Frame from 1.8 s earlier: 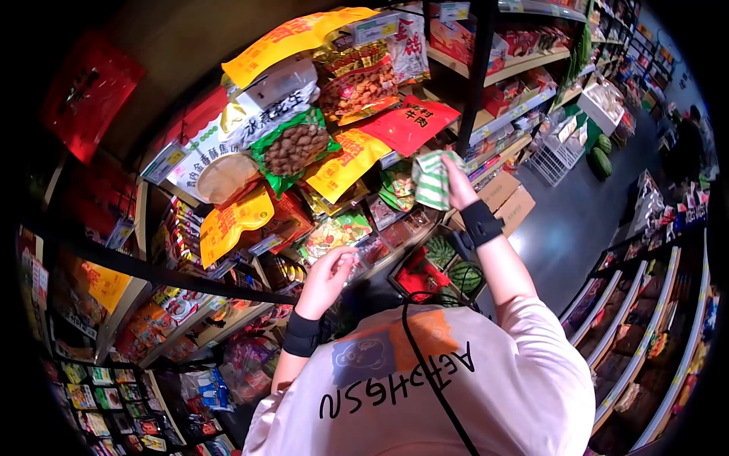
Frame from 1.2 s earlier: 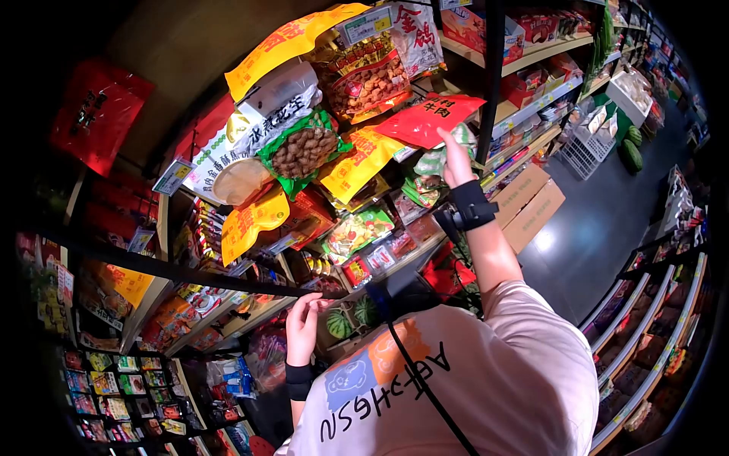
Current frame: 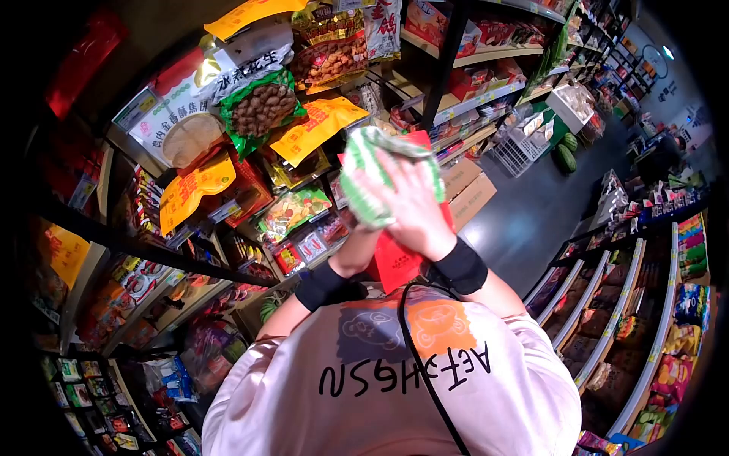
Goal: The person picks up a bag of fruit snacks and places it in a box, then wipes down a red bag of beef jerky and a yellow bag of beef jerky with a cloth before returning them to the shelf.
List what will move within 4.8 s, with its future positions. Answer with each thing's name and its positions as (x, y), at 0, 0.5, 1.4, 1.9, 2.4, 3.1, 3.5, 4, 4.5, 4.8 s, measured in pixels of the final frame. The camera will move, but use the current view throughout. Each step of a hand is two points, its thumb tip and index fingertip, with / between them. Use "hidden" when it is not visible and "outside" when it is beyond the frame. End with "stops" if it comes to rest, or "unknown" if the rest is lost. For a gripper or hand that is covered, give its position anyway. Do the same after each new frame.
red beef jerky bag: (401, 217) (248, 204) (229, 259) (257, 231) (232, 212) (221, 231) (220, 238) (208, 230) (184, 211) (134, 162)
green and white striped cloth: (385, 173) (327, 237) (270, 194) (334, 270) (305, 204) (284, 192) (259, 213) (277, 204) (243, 215) (232, 274)
left hand: (386, 220)/(393, 206) (229, 227)/(246, 205) (221, 280)/(232, 263) (226, 248)/(234, 233) (298, 263)/(290, 231) (231, 250)/(244, 232) (243, 270)/(251, 257) (217, 252)/(237, 239) (238, 268)/(218, 232) (165, 265)/(97, 254)
right hand: (383, 205)/(371, 164) (339, 265)/(313, 246) (267, 196)/(256, 181) (308, 247)/(296, 229) (309, 248)/(293, 231) (293, 195)/(276, 166) (290, 223)/(251, 192) (298, 231)/(272, 203) (266, 251)/(233, 223) (223, 215)/(212, 178)

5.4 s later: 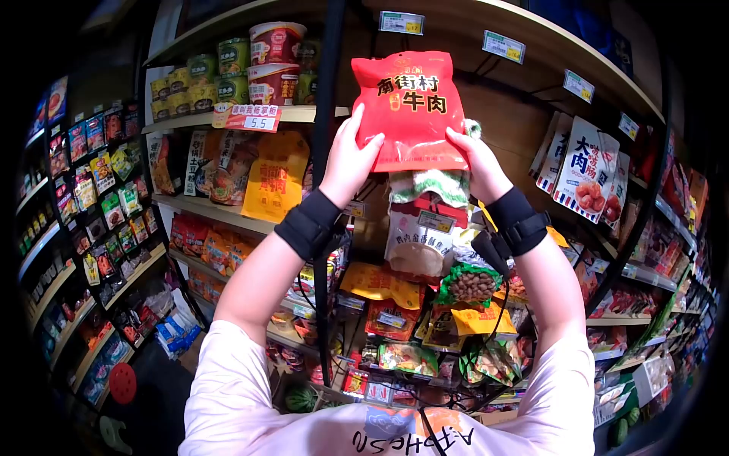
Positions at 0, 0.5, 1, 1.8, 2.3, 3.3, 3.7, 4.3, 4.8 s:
red beef jerky bag: (410, 111) (405, 91) (406, 86) (406, 95) (404, 108) (401, 137) stops
green and white striped cloth: (431, 182) (425, 162) (426, 153) (425, 161) (423, 169) (518, 405) (500, 408) (498, 416) (505, 424)
left hand: (381, 137)/(362, 105) (378, 113)/(360, 83) (378, 105)/(360, 75) (377, 111)/(364, 87) (378, 113)/(368, 92) (415, 359)/(419, 356) (448, 390)/(452, 387) (453, 407)/(453, 404) (467, 321)/(473, 327)
right hand: (451, 131)/(437, 130) (446, 110)/(433, 111) (443, 105)/(432, 105) (441, 114)/(433, 115) (433, 136)/(426, 140) (532, 395)/(527, 393) (514, 399)/(509, 396) (508, 407)/(502, 406) (516, 417)/(509, 415)

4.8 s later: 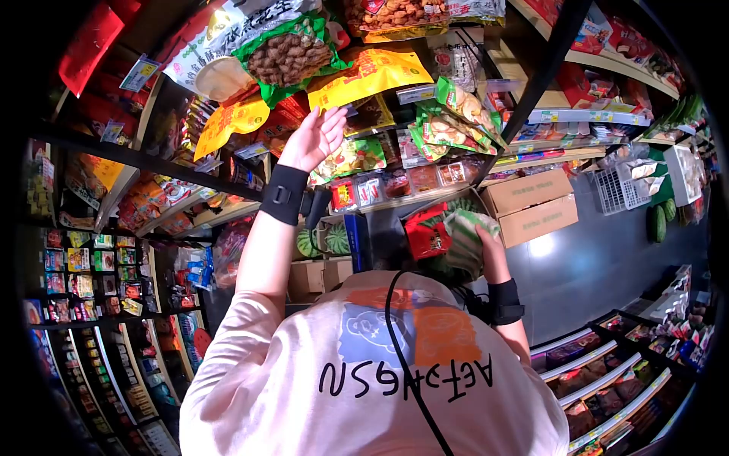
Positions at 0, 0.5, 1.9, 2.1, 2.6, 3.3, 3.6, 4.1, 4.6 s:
green and white striped cloth: (468, 239) (464, 249) hidden hidden (488, 209) (423, 142) (308, 182) (372, 255) hidden
yellow beef jerky bag: (367, 75) (366, 78) (415, 186) (428, 183) (422, 197) (367, 207) (340, 233) (273, 186) (361, 241)
left hand: (315, 107)/(337, 108) (306, 110)/(309, 122) (416, 264)/(429, 243) (416, 275)/(428, 251) (369, 223)/(385, 197) (315, 210)/(344, 201) (282, 212)/(307, 197) (221, 216)/(245, 206) (271, 246)/(287, 246)
right hand: (482, 226)/(473, 221) (476, 236)/(467, 230) (478, 187)/(447, 173) (487, 193)/(463, 176) (467, 203)/(462, 182) (413, 190)/(408, 154) (318, 239)/(291, 221) (382, 225)/(371, 216) (360, 244)/(350, 232)

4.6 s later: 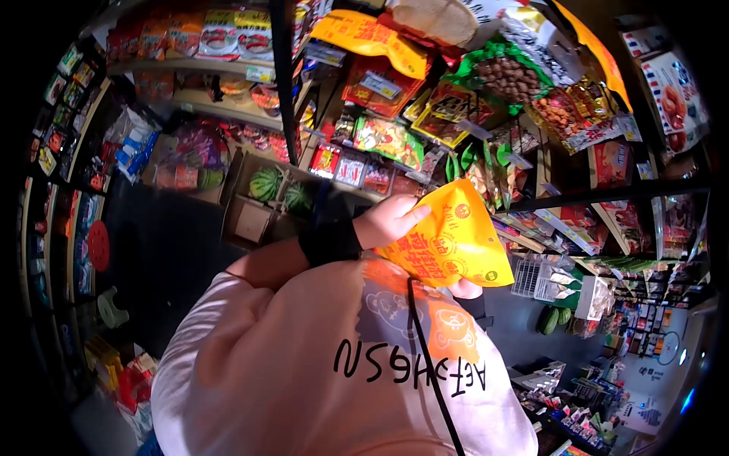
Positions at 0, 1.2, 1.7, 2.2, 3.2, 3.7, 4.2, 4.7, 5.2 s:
green and white striped cloth: hidden (499, 254) (493, 151) (405, 204) (424, 99) (444, 35) (457, 22) (461, 17) (451, 9)
yellow beef jerky bag: (450, 239) (452, 215) (430, 151) (349, 98) (379, 8) outside outside outside outside
left hand: (429, 211)/(424, 216) (443, 197)/(436, 213) (399, 127)/(415, 140) (295, 85)/(324, 80) outside outside outside outside outside
right hand: (474, 247)/(456, 231) (513, 261)/(506, 248) (463, 196)/(475, 174) (445, 167)/(422, 157) (428, 48)/(421, 35) (421, 25)/(410, 13) (439, 11)/outside (449, 5)/outside (444, 0)/outside

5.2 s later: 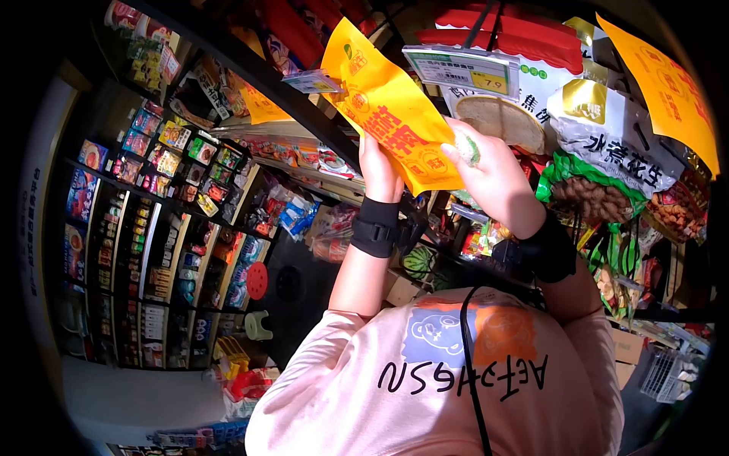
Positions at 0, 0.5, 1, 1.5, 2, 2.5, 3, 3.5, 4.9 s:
green and white striped cloth: (468, 148) (465, 149) (446, 161) (448, 143) (444, 158) (440, 135) (436, 190) (496, 275) (487, 328)
yellow beef jerky bag: (387, 112) (381, 115) (368, 113) (384, 110) (408, 44) (421, 24) (419, 36) (427, 93) (427, 93)
yellow beef jerky bag: (293, 213) (293, 213) (293, 213) (293, 213) (293, 213) (293, 213) (293, 213) (419, 179) (402, 408)
left hand: (369, 126)/(379, 112) (367, 129)/(380, 115) (370, 125)/(388, 119) (378, 115)/(397, 108) (420, 93)/(396, 62) (431, 62)/(428, 34) (439, 90)/(433, 61) (443, 188)/(448, 152) (457, 309)/(474, 312)
right hand: (449, 147)/(444, 122) (449, 150)/(444, 128) (441, 171)/(432, 137) (442, 156)/(441, 128) (429, 104)/(428, 88) (441, 92)/(439, 89) (446, 173)/(432, 174) (521, 264)/(508, 255) (454, 356)/(450, 336)

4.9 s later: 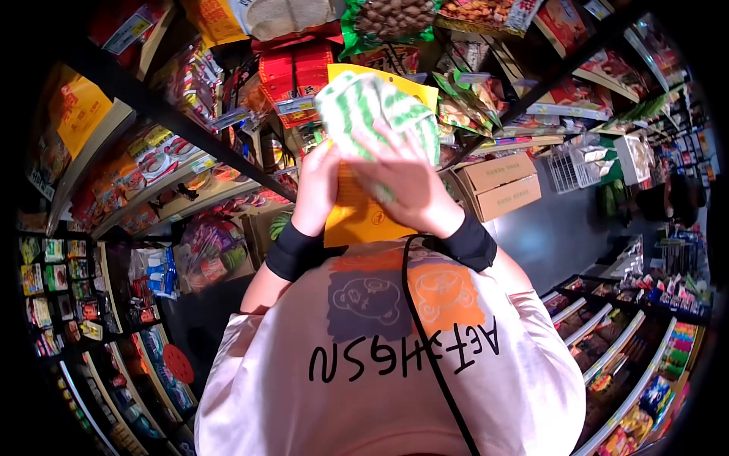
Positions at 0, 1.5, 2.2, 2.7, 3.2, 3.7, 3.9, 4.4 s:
green and white striped cloth: (376, 120) (352, 157) (374, 147) (396, 139) (377, 206) (404, 168) (412, 205) (383, 193)
yellow beef jerky bag: (370, 171) (254, 153) (346, 160) (339, 110) (260, 160) (356, 191) (318, 187) (203, 154)
left hand: (337, 145)/(354, 140) (245, 187)/(264, 167) (281, 162)/(303, 147) (353, 201)/(327, 143) (260, 186)/(275, 175) (301, 201)/(312, 193) (280, 189)/(298, 183) (191, 159)/(212, 143)
right hand: (372, 182)/(349, 152) (360, 198)/(353, 168) (389, 175)/(382, 148) (375, 177)/(374, 146) (389, 189)/(382, 182) (413, 173)/(387, 166) (404, 191)/(385, 189) (414, 166)/(404, 165)

